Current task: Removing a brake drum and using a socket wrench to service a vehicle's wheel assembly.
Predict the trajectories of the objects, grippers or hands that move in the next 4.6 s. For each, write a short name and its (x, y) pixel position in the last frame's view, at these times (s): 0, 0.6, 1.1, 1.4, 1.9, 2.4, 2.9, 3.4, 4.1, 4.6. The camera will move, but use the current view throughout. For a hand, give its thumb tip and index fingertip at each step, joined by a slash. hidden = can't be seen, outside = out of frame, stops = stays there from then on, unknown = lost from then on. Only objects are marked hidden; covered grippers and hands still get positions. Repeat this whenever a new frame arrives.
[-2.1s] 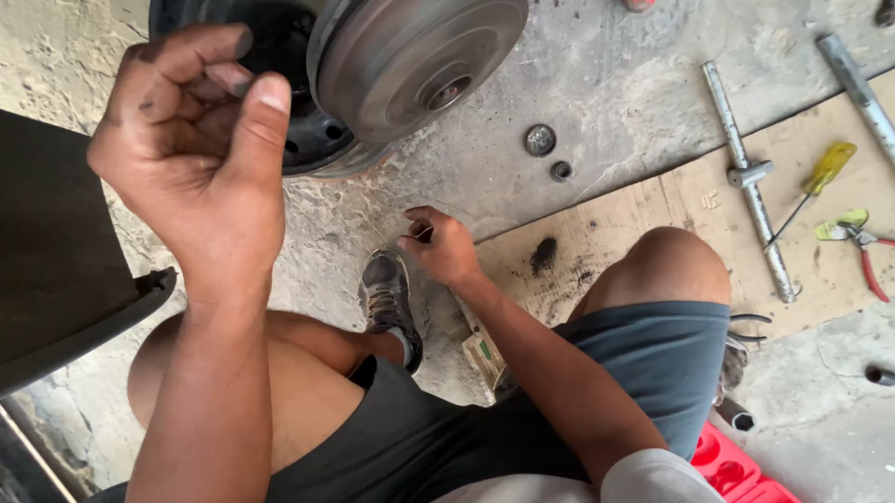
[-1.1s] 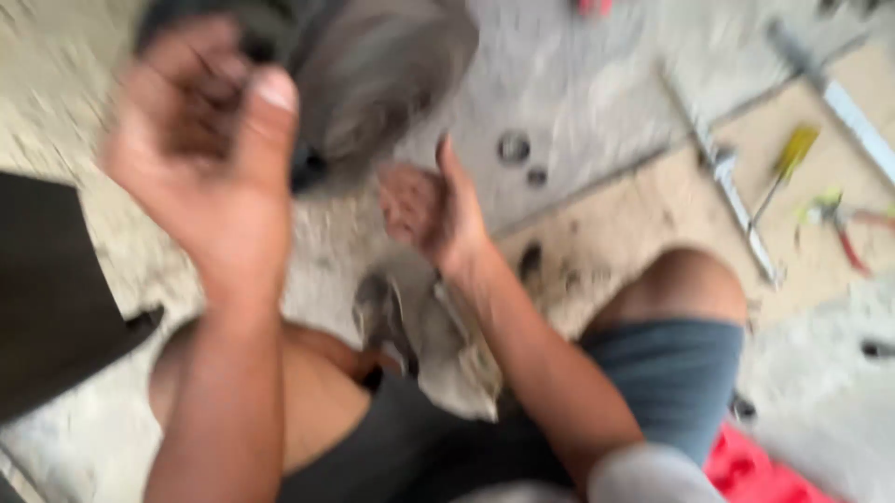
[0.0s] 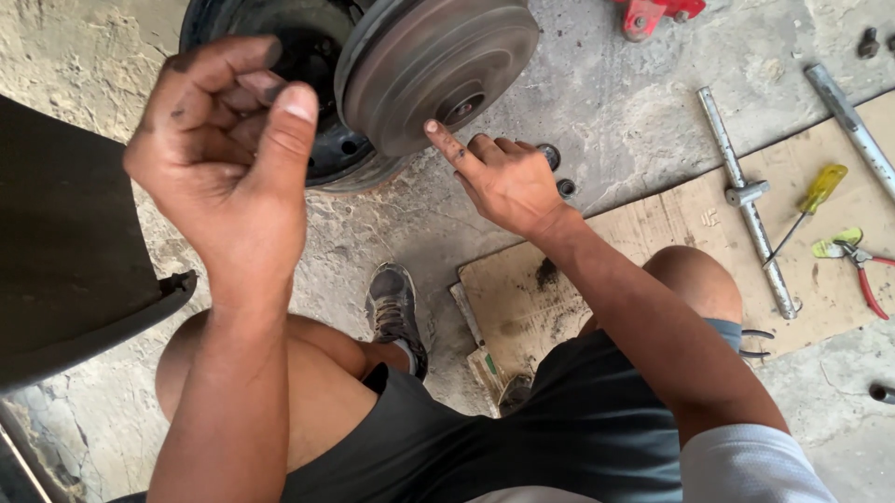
rusty round brake drum: (439, 73) (437, 75) (440, 73) (446, 75) (440, 70) (442, 68) (453, 94) stops
left hand: (307, 83)/(266, 52) (297, 89)/(260, 56) (297, 87)/(262, 57) (293, 95)/(254, 66) (296, 99)/(257, 67) (308, 119)/(267, 86) (374, 92)/(331, 55) (367, 76)/(361, 51) (381, 81)/(368, 57) (349, 77)/(336, 51)
right hand: (459, 161)/(433, 128) (450, 148)/(423, 117) (456, 137)/(421, 136) (419, 154)/(448, 95) (455, 94)/(459, 99) (405, 142)/(492, 70) (450, 276)/(448, 277) (429, 255)/(420, 250) (413, 265)/(406, 260) (413, 266)/(402, 256)

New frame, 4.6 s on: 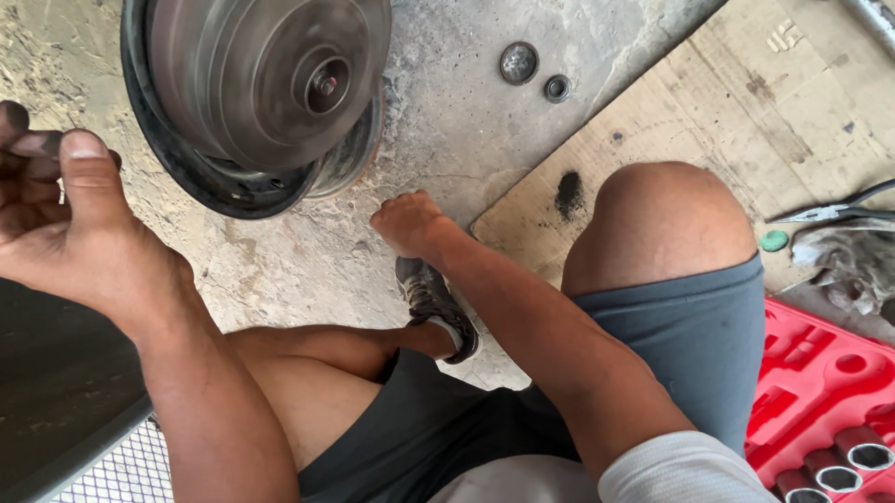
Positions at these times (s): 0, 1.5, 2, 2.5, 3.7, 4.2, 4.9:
rusty round brake drum: (271, 77) (271, 77) (280, 25) (224, 26) (230, 66) stops
small steel hub nut: (558, 88) (558, 88) (558, 88) (558, 88) (558, 88) (558, 88) (566, 65)
left hand: (77, 131)/(12, 124) outside (16, 189)/outside outside unknown
right hand: (399, 236)/(387, 229) (290, 238)/(271, 246) (357, 93)/(277, 165) (278, 59)/outside (425, 259)/(422, 248) (452, 194)/(453, 186) (550, 69)/(557, 56)

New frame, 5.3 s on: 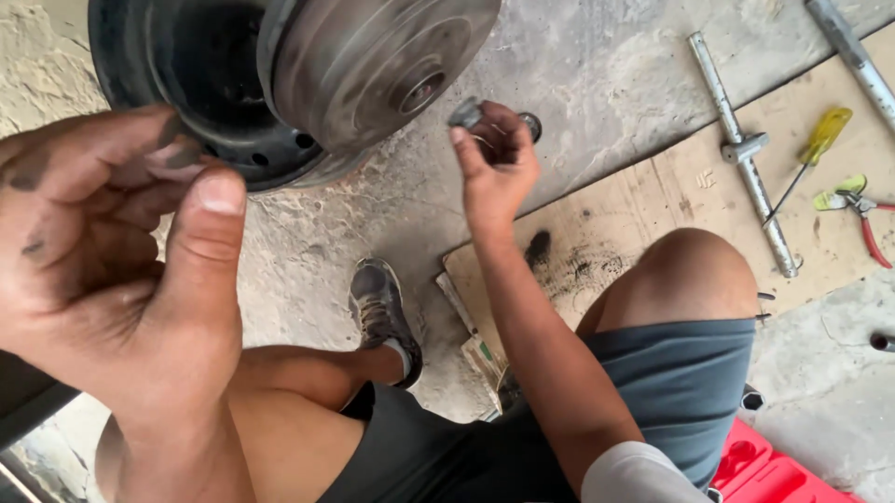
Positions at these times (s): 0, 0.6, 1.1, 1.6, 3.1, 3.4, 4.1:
small steel hub nut: (466, 115) (446, 125) (433, 114) (429, 106) stops
left hand: (218, 165)/(149, 127) (188, 171)/(111, 131) (185, 177)/(114, 140) (196, 182)/(125, 144) (206, 180)/(140, 146) (240, 172)/(177, 131) (246, 171)/(188, 135)
right hand: (455, 129)/(483, 111) (433, 142)/(458, 126) (423, 132)/(451, 115) (420, 127)/(448, 109) (423, 109)/(429, 120) (445, 92)/(411, 135) (415, 119)/(441, 105)

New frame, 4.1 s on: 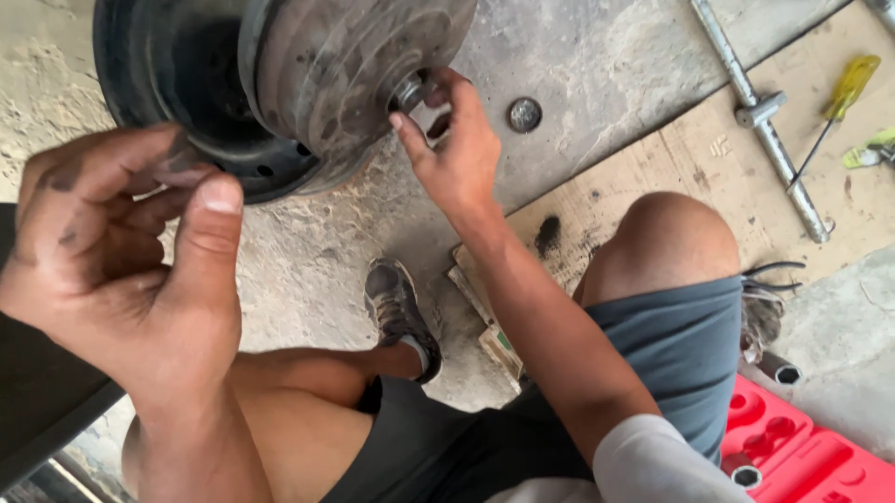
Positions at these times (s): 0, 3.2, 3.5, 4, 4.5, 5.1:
small steel hub nut: (408, 94) hidden hidden (427, 94) (427, 94) hidden
large chrome socket: (779, 369) (754, 361) (806, 366) (812, 187) (737, 153) (443, 103)
right hand: (402, 107)/(428, 91) (752, 366)/(805, 352) (891, 382)/(862, 351) outside (806, 168)/(756, 123) (431, 133)/(467, 96)

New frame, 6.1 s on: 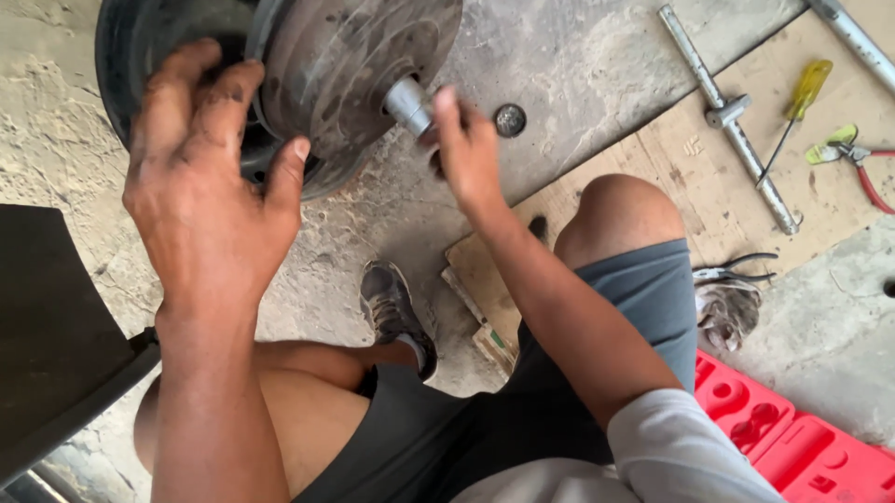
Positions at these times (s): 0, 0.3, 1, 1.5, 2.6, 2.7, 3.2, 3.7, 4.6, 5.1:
left hand: (306, 147)/(260, 76) (313, 144)/(272, 76) (320, 140)/(287, 78) (330, 134)/(296, 70) (319, 137)/(276, 50) (319, 139)/(278, 57) (323, 142)/(282, 62) (326, 142)/(289, 61) (332, 143)/(293, 61) (320, 144)/(281, 64)
right hand: (442, 101)/(420, 126) (450, 94)/(411, 146) (435, 101)/(426, 132) (446, 101)/(425, 132) (421, 105)/(422, 126) (442, 98)/(411, 150) (433, 100)/(419, 127) (425, 125)/(449, 90) (428, 77)/(411, 116) (435, 83)/(411, 119)

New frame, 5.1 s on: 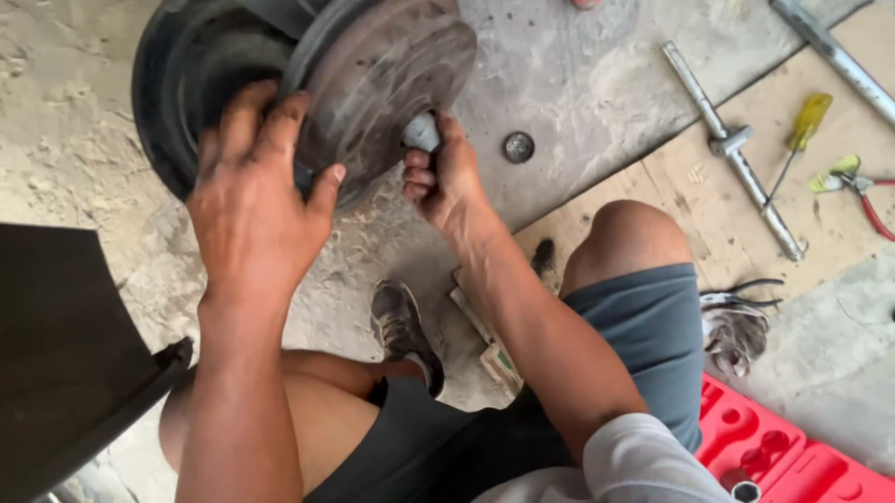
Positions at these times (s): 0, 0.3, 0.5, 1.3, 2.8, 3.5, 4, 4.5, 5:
large chrome socket: (422, 133) (424, 133) (432, 130) (441, 176) (416, 130) stops
steel sliding T-handle wrench: (731, 147) (731, 147) (731, 147) hidden (729, 147) (642, 181) (488, 149) (450, 169) (462, 197)
left hand: (336, 173)/(303, 102) (330, 171)/(296, 100) (336, 168)/(305, 97) (354, 167)/(321, 87) (442, 247)/(430, 212) (477, 221)/(466, 221) (349, 229)/(379, 214) (371, 205)/(352, 185) (405, 205)/(393, 203)
right hand: (444, 112)/(421, 146) (420, 132)/(439, 123) (427, 121)/(435, 132) (426, 193)/(458, 173) (721, 180)/(742, 151) (661, 168)/(670, 168) (466, 174)/(483, 159) (468, 182)/(474, 163) (460, 227)/(485, 187)

